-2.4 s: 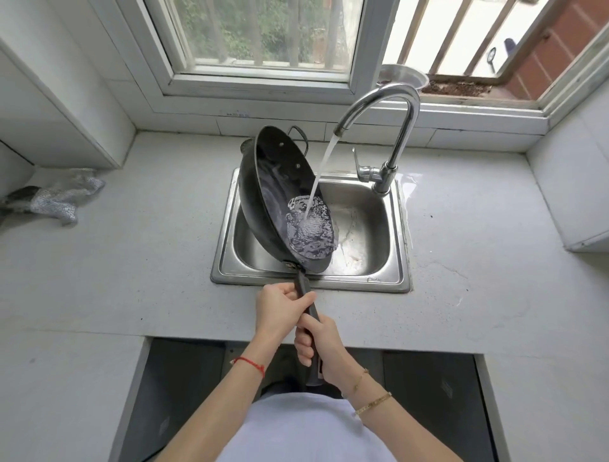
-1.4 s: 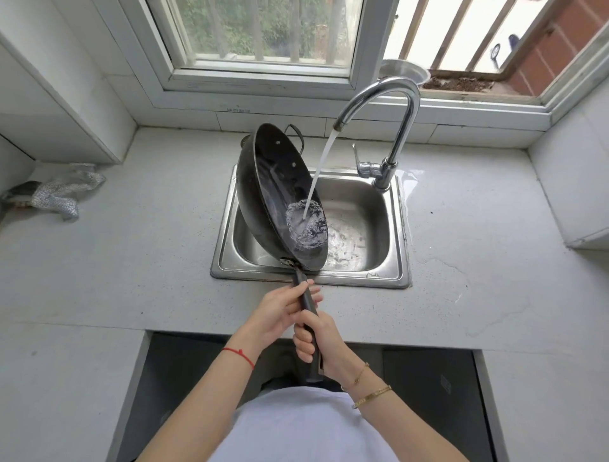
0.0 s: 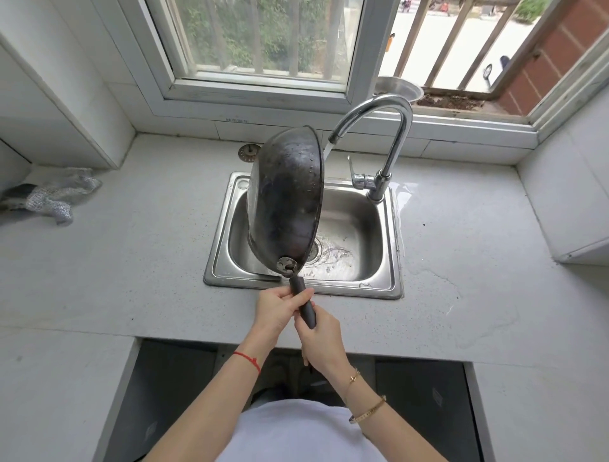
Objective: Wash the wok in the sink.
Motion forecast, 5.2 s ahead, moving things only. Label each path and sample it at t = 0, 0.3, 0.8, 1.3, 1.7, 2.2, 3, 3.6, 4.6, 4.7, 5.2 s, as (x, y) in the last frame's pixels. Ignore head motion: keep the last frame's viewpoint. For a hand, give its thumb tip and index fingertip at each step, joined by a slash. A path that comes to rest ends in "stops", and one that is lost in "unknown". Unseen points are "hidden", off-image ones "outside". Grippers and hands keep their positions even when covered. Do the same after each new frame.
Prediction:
black wok with long handle: (286, 198) (278, 202) (295, 207) (302, 215) (305, 208) (314, 190) (303, 182) (304, 191) (307, 199) stops
left hand: (313, 293)/(310, 295) (309, 291)/(303, 294) (313, 296)/(317, 293) (320, 301)/(319, 295) (322, 294)/(320, 288) (324, 274)/(321, 268) (314, 266)/(313, 261) (311, 274)/(308, 269) (315, 282)/(314, 278) stops
right hand: (298, 314)/(295, 321) (292, 313)/(290, 321) (302, 315)/(304, 326) (308, 316)/(307, 316) (310, 308)/(308, 313) (310, 287)/(308, 292) (301, 279)/(300, 285) (297, 289)/(295, 293) (302, 296)/(299, 302) stops

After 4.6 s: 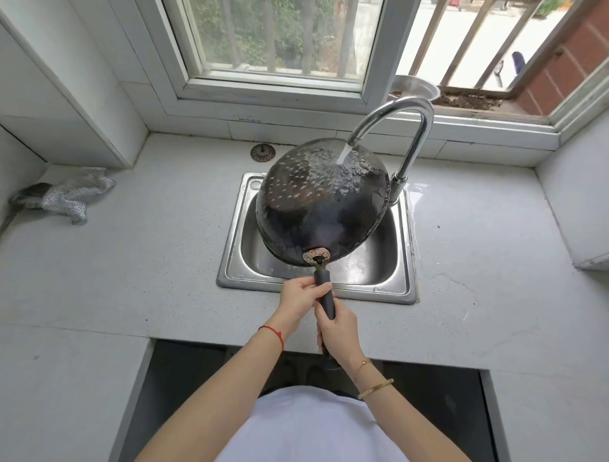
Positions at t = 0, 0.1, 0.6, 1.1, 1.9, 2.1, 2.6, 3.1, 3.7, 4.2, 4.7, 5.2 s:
black wok with long handle: (323, 202) (323, 202) (324, 202) (324, 203) (323, 203) (323, 204) (323, 203) (315, 205) (304, 205) (296, 194) (317, 198) (310, 218)
left hand: (331, 286)/(328, 282) (331, 285)/(328, 282) (332, 285)/(329, 281) (332, 284)/(330, 282) (331, 285)/(331, 282) (331, 286)/(330, 282) (330, 284)/(328, 281) (323, 292)/(323, 287) (319, 296)/(322, 293) (323, 293)/(330, 290) (349, 305)/(348, 294) (336, 310)/(343, 300)
right hand: (317, 301)/(314, 307) (318, 301)/(314, 307) (319, 301)/(316, 304) (318, 301)/(316, 304) (318, 301)/(316, 305) (317, 302)/(315, 304) (316, 302)/(315, 304) (311, 308)/(309, 310) (311, 313)/(312, 305) (319, 310)/(324, 311) (331, 313)/(338, 317) (320, 319)/(321, 328)

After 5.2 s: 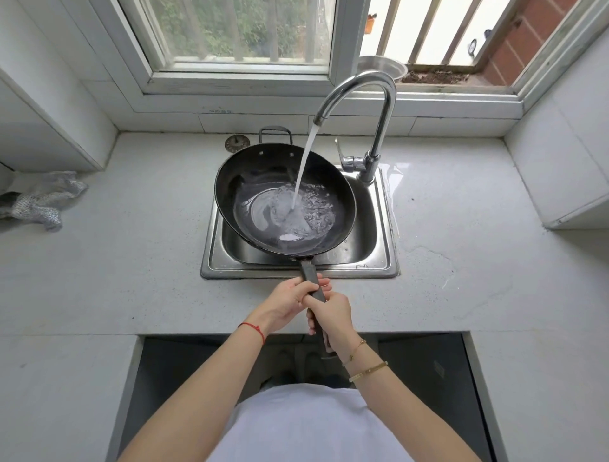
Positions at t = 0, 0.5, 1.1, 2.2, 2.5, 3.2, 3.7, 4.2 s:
black wok with long handle: (285, 200) (284, 202) (287, 196) (287, 186) (283, 190) (293, 194) (281, 203) (285, 204)
left hand: (318, 287)/(324, 277) (313, 286)/(320, 282) (316, 294)/(322, 285) (319, 285)/(325, 276) (317, 281)/(319, 281) (318, 285)/(323, 282) (312, 287)/(316, 285) (308, 294)/(313, 289)
right hand: (304, 297)/(305, 305) (299, 296)/(298, 304) (304, 300)/(302, 309) (306, 294)/(305, 303) (301, 295)/(300, 303) (304, 300)/(303, 306) (301, 301)/(299, 306) (295, 306)/(295, 313)

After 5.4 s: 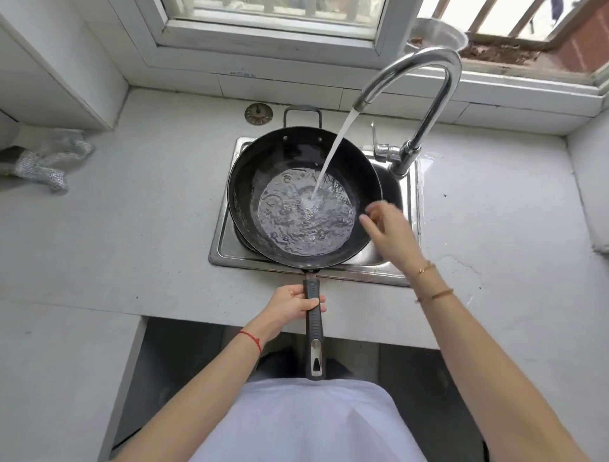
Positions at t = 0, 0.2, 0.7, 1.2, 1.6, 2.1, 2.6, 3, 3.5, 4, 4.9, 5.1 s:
black wok with long handle: (304, 198) (305, 197) (306, 196) (307, 197) (306, 199) (305, 202) (305, 202) (305, 203) (311, 206) (289, 212) (303, 201) (301, 204)
left hand: (315, 303)/(317, 296) (315, 303)/(317, 296) (316, 302)/(317, 294) (316, 301)/(318, 294) (317, 303)/(319, 296) (319, 304)/(316, 289) (320, 299)/(317, 290) (320, 298)/(321, 290) (327, 305)/(330, 296) (327, 308)/(327, 303) (339, 305)/(339, 299) (337, 303)/(337, 297)
right hand: (361, 217)/(366, 215) (366, 169)/(374, 148) (374, 155)/(373, 126) (369, 160)/(390, 129) (364, 246)/(378, 228) (311, 314)/(327, 308) (301, 312)/(304, 313) (305, 308)/(304, 309) (313, 318)/(312, 320) (316, 331)/(311, 332) (328, 325)/(323, 328) (326, 323)/(321, 326)

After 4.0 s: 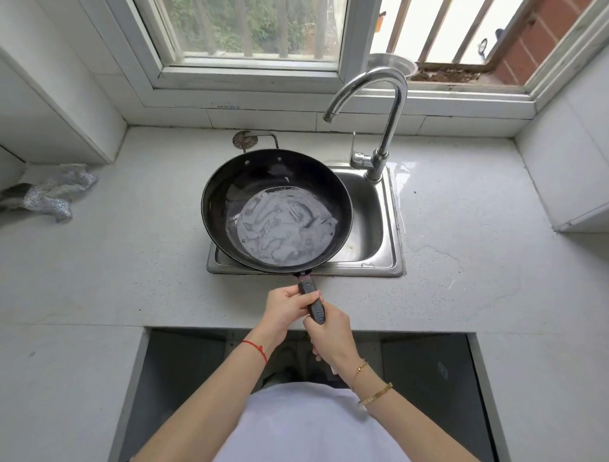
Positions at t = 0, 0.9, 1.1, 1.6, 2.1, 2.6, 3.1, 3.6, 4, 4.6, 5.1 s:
black wok with long handle: (277, 211) (289, 201) (287, 203) (300, 203) (291, 205) (304, 203) (280, 196) (277, 184) (261, 172) (276, 170) (275, 167)
left hand: (319, 295)/(319, 292) (330, 291)/(330, 287) (327, 289)/(327, 285) (333, 290)/(334, 286) (331, 291)/(329, 286) (335, 291)/(336, 286) (324, 288)/(322, 281) (310, 276)/(307, 279) (304, 272)/(300, 273) (306, 261)/(312, 262) (310, 259)/(313, 264)
right hand: (311, 316)/(306, 317) (322, 309)/(317, 311) (319, 308)/(315, 309) (324, 308)/(319, 301) (323, 309)/(318, 310) (326, 306)/(322, 302) (318, 304)/(316, 310) (298, 297)/(298, 306) (290, 294)/(293, 302) (297, 293)/(305, 299) (303, 283)/(302, 286)

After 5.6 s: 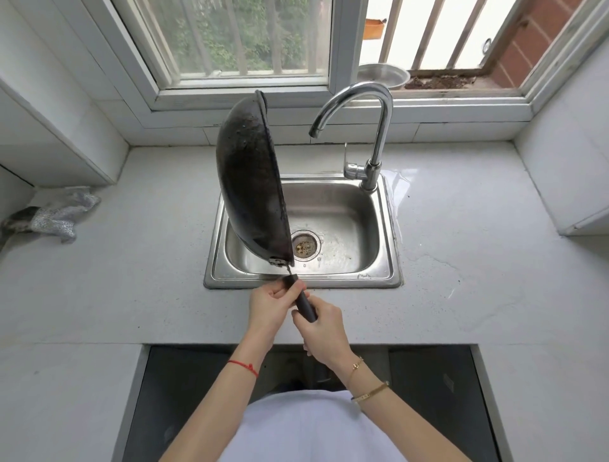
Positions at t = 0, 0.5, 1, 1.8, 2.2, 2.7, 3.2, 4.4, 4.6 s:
black wok with long handle: (255, 181) (268, 175) (272, 179) (250, 190) (248, 222) (215, 248) (212, 305) outside outside
left hand: (301, 283)/(301, 284) (300, 285)/(295, 281) (303, 288)/(295, 282) (308, 294)/(309, 283) (291, 309)/(297, 296) (277, 339)/(287, 324) (242, 442)/(259, 423) outside outside
right hand: (296, 310)/(293, 310) (287, 314)/(287, 313) (287, 315)/(287, 312) (297, 318)/(301, 318) (281, 340)/(281, 339) (271, 375)/(272, 376) outside outside outside

